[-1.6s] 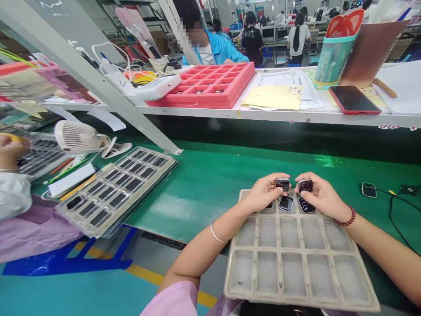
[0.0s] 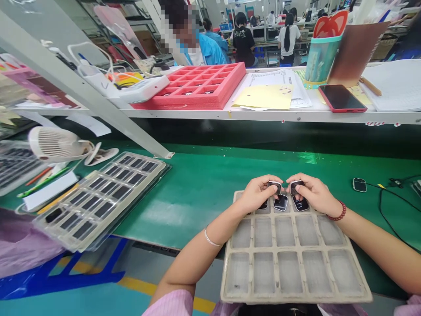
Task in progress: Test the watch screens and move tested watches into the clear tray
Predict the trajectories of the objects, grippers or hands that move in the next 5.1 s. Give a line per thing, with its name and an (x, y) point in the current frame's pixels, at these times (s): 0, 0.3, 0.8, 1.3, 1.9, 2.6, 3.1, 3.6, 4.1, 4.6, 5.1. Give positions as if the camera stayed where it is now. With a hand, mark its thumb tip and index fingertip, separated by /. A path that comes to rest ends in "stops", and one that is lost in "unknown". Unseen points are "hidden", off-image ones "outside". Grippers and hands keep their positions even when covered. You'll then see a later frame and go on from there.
silver-cased smartwatch: (274, 187) (276, 184) (276, 183) (280, 261) (279, 183) (284, 192) (281, 195) (278, 198) (277, 184) (277, 179) (282, 187)
silver-cased smartwatch: (297, 187) (298, 186) (298, 187) (299, 188) outside (315, 194) (321, 197) (329, 200) (297, 186) (295, 181) (293, 187)
left hand: (282, 189)/(282, 183) (281, 189)/(283, 177) (278, 194)/(282, 175) (250, 280)/(297, 252) (286, 196)/(285, 173) (293, 202)/(293, 187) unknown

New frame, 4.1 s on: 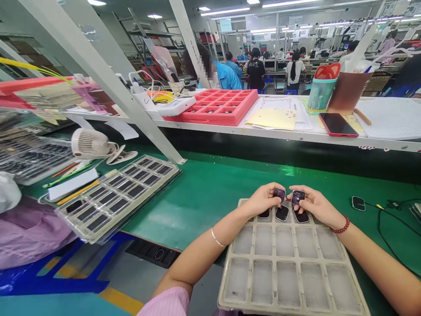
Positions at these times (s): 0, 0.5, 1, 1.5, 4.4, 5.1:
silver-cased smartwatch: (279, 194) (279, 191) (283, 199) (282, 200) (189, 194) (189, 194)
silver-cased smartwatch: (298, 197) (295, 194) (294, 200) (293, 201) (228, 157) (228, 157)
beige compartment tray: (288, 257) (288, 257) (288, 257) (288, 257) (282, 239) (210, 182)
left hand: (283, 202)/(285, 192) (283, 194)/(284, 180) (286, 200)/(286, 186) (286, 201)/(286, 190) (213, 235)/(223, 210) (186, 199)/(172, 189)
right hand: (296, 202)/(288, 190) (297, 198)/(290, 182) (296, 202)/(290, 192) (295, 203)/(289, 194) (347, 216)/(340, 190) (335, 219)/(330, 216)

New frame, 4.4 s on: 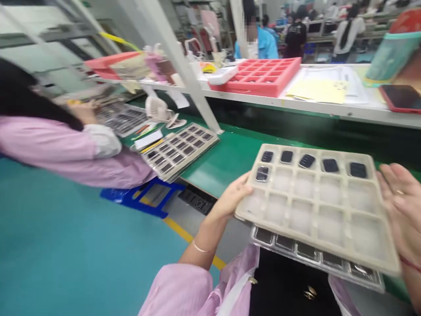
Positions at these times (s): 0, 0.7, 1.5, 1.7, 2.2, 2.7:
beige compartment tray: (314, 204) (244, 152) (248, 154) stops
clear plastic tray with black pads: (312, 252) (312, 252) (314, 218) (316, 216) (307, 217) (312, 221)
left hand: (255, 186)/(260, 172) (226, 161)/(215, 152) (291, 185)/(294, 173) (290, 183)/(293, 173) (292, 183)/(293, 174) (352, 212)/(345, 210)
right hand: (396, 195)/(394, 169) (371, 203)/(364, 200) (369, 242)/(364, 223) (377, 234)/(372, 212) (378, 235)/(376, 206) (352, 189)/(352, 191)

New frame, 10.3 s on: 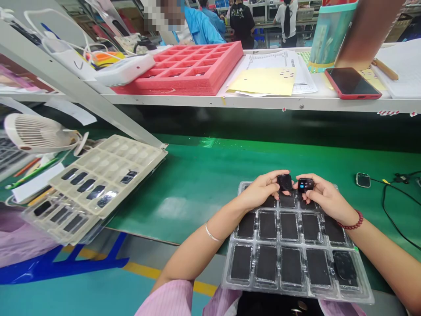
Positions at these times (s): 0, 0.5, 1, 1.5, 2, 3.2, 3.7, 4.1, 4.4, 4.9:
left hand: (285, 186)/(291, 172) (283, 189)/(290, 178) (278, 195)/(290, 176) (282, 194)/(291, 176) (287, 196)/(290, 171) (285, 193)/(290, 177) (288, 187)/(288, 183) (287, 187)/(289, 184) (286, 187)/(289, 184) (285, 189)/(286, 178)
right hand: (303, 194)/(296, 179) (304, 185)/(299, 185) (301, 190)/(299, 186) (304, 192)/(298, 178) (303, 195)/(298, 177) (303, 193)/(298, 177) (303, 187)/(297, 183) (303, 187)/(297, 184) (303, 187)/(296, 183) (302, 191)/(295, 179)

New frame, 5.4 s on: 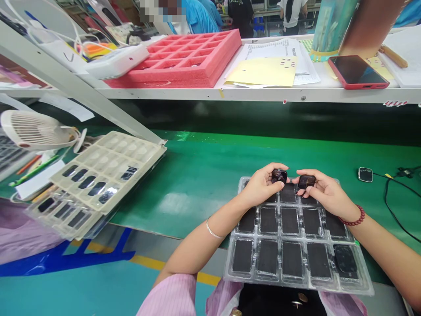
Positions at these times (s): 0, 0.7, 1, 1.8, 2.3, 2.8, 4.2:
left hand: (286, 186)/(288, 171) (284, 185)/(288, 173) (280, 186)/(288, 171) (286, 187)/(288, 169) (288, 185)/(288, 175) (288, 178)/(287, 180) (287, 185)/(288, 173)

